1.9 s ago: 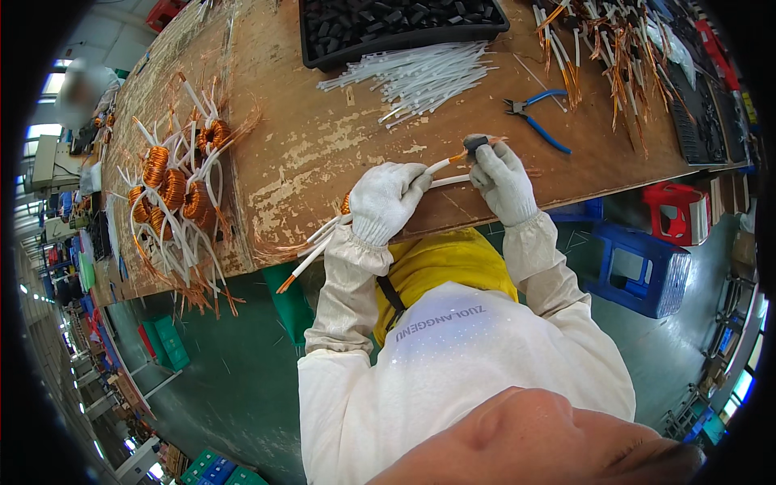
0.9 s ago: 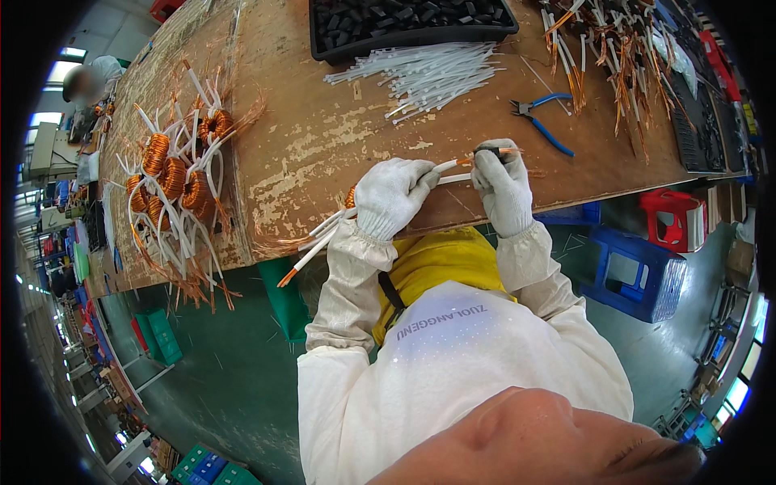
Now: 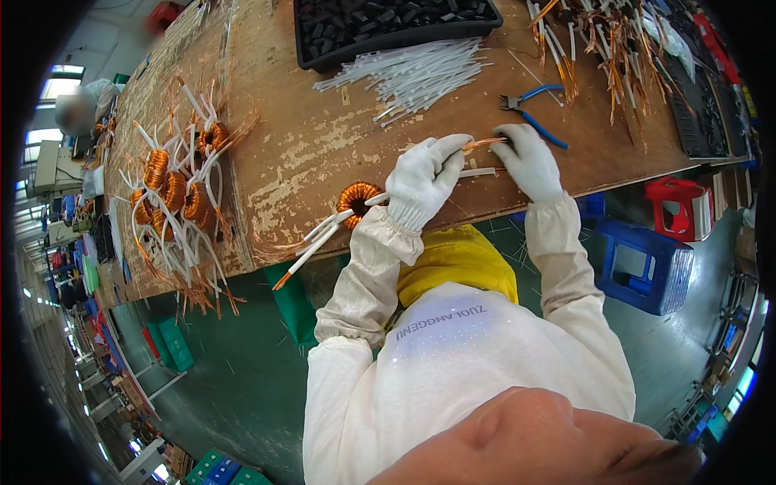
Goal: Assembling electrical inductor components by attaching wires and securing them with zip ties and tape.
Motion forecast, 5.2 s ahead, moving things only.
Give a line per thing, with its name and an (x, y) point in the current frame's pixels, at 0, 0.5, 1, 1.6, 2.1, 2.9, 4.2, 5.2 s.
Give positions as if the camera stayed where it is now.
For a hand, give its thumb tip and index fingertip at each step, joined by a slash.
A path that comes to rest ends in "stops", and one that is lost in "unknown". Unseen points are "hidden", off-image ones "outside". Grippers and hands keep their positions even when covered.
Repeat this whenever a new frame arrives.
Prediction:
copper toroidal inductor with white-sleeved leads: (360, 204) (356, 206) (342, 211) (350, 207) (341, 214) (332, 220) stops
short black sleeve: (475, 146) (483, 136) (483, 136) hidden hidden (481, 119) (463, 128) (457, 131)
left hand: (456, 159)/(461, 144) (449, 166)/(448, 155) (437, 157)/(434, 149) (442, 168)/(439, 161) (455, 155)/(451, 146) (437, 149)/(431, 134) (439, 147)/(441, 125) (437, 144)/(434, 125)
right hand: (502, 138)/(505, 124) (466, 166)/(454, 154) (548, 129)/(537, 120) (486, 153)/(479, 149) (506, 122)/(493, 106) (494, 116)/(484, 100) (477, 130)/(472, 112) (469, 131)/(460, 116)

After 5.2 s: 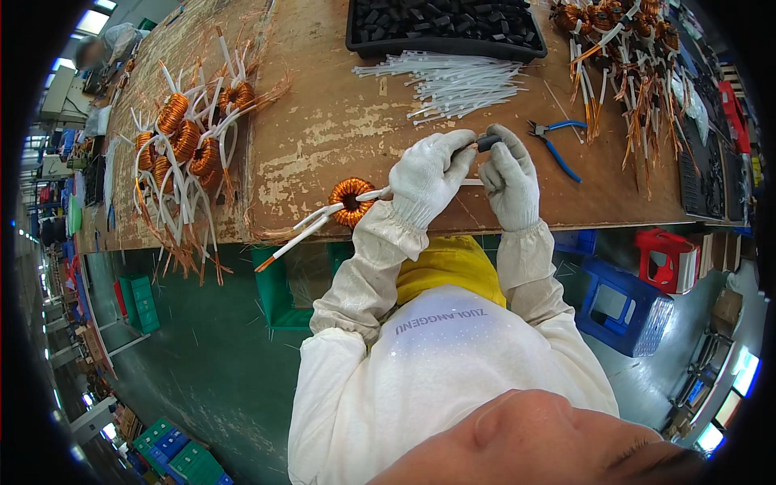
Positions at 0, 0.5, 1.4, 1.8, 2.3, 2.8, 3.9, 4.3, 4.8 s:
short black sleeve: (489, 143) (484, 141) (464, 149) (444, 151) (443, 144) (419, 171) hidden hidden (388, 177)
left hand: (467, 151)/(468, 132) (461, 156)/(464, 141) (402, 186)/(396, 181) (404, 183)/(397, 180) (402, 181)/(395, 178) (404, 187)/(398, 181) (420, 177)/(414, 169) (412, 178)/(405, 168) (476, 177)/(472, 170)
right hand: (499, 145)/(492, 130) (496, 140)/(487, 131) (477, 140)/(465, 132) (446, 146)/(445, 144) (441, 144)/(439, 140) (414, 171)/(417, 172) (445, 150)/(442, 149) (507, 144)/(497, 143) (547, 204)/(543, 187)

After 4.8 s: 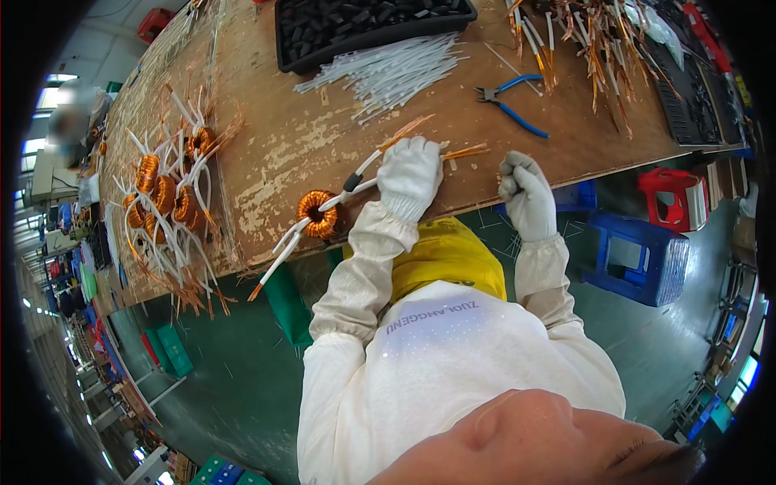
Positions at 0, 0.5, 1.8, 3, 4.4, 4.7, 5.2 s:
short black sleeve: hidden hidden (513, 144) (491, 143) (451, 148) (449, 147) (448, 154)
left hand: (438, 161)/(432, 155) (449, 165)/(455, 149) (465, 157)/(480, 139) (470, 155)/(478, 139) (408, 165)/(400, 163) stops
right hand: (519, 170)/(512, 154) (490, 164)/(487, 146) (522, 146)/(516, 130) (502, 144)/(498, 132) (457, 158)/(453, 136) (457, 154)/(454, 138) (454, 158)/(450, 142)

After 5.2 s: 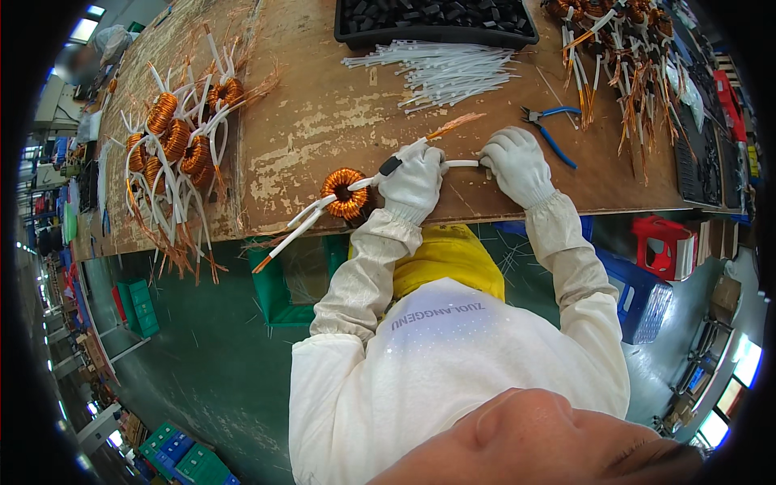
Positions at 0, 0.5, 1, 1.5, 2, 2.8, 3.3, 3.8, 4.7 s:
short black sleeve: (483, 161) (483, 161) (467, 163) hidden hidden (427, 168) stops
white zip tie: hidden hidden hidden hidden hidden hidden hidden (447, 147) (425, 173)
white zip tie: hidden hidden hidden hidden hidden hidden hidden (475, 132) (449, 175)
left hand: (441, 164)/(435, 160) (441, 163)/(434, 160) (440, 167)/(435, 159) (463, 165)/(463, 156) (443, 187)/(449, 169) (386, 180)/(385, 169) (386, 180)/(385, 170) (389, 176)/(384, 156) (388, 165)/(388, 153)
right hand: (487, 167)/(487, 150) (485, 169)/(491, 156) (485, 166)/(487, 153) (495, 162)/(496, 155) (501, 159)/(503, 150) (463, 85)/(462, 80) (481, 70)/(477, 61) (489, 140)/(482, 130) (439, 191)/(439, 182)

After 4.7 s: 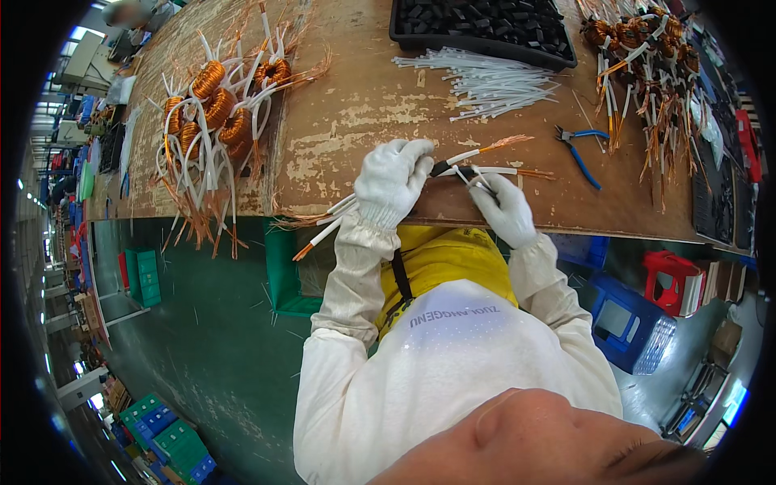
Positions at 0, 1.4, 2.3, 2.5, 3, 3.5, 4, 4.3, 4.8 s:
white zip tie: (462, 176) (460, 179) (447, 175) (441, 177) (439, 175) (447, 176) (444, 174) (450, 186) (450, 196)
white zip tie: (484, 181) (477, 189) (473, 190) (459, 172) (461, 168) (461, 170) (469, 170) stops
left hand: (430, 162)/(431, 150) (438, 170)/(439, 157) (425, 165)/(430, 156) (428, 166)/(433, 160) (426, 165)/(434, 161) (438, 189)/(436, 177) (441, 197)/(442, 194) (448, 216)/(450, 212) (433, 207)/(435, 206)
right hand: (473, 195)/(473, 186) (469, 195)/(468, 186) (454, 193)/(448, 187) (448, 187)/(447, 185) (446, 186)/(442, 179) (448, 185)/(450, 179) (455, 191)/(445, 194) (455, 178)/(444, 184) (451, 175)/(443, 182)

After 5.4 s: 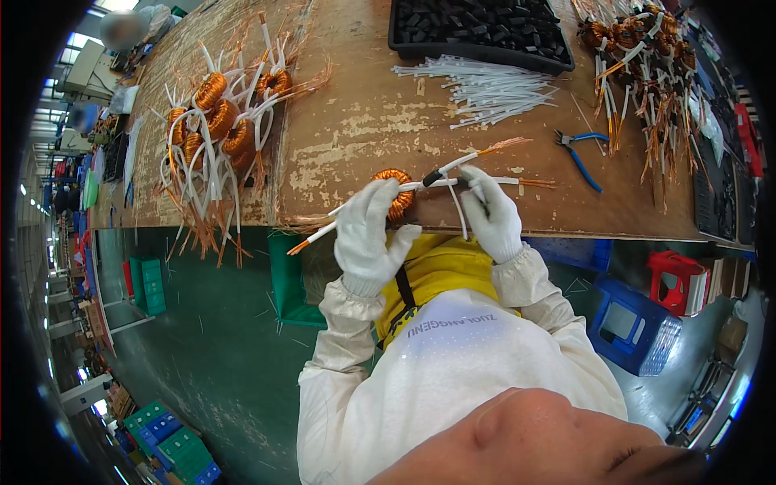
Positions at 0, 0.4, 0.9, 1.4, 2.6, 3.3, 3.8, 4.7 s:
short black sleeve: (432, 177) (433, 182) (439, 170) (474, 157) stops
short black sleeve: (464, 181) (466, 170) (467, 159) (477, 157) stops
white zip tie: (460, 211) (436, 201) (435, 136) (439, 139) (435, 127) (435, 128) (437, 128) (442, 136)
white zip tie: hidden hidden hidden hidden (476, 171) (458, 170) (461, 170) (467, 173)
left hand: (416, 227)/(396, 187) (393, 229)/(386, 188) (383, 170)/(378, 154) (451, 196)/(454, 176) (449, 158)/(452, 148) (442, 153)/(451, 155) (441, 154)/(453, 156) (460, 180)/(461, 173)
right hand: (462, 196)/(465, 164) (454, 202)/(461, 164) (473, 198)/(469, 182) (463, 223)/(454, 227) (472, 178)/(462, 180) (466, 177)/(464, 177) (467, 176)/(466, 178) (476, 179)/(467, 182)

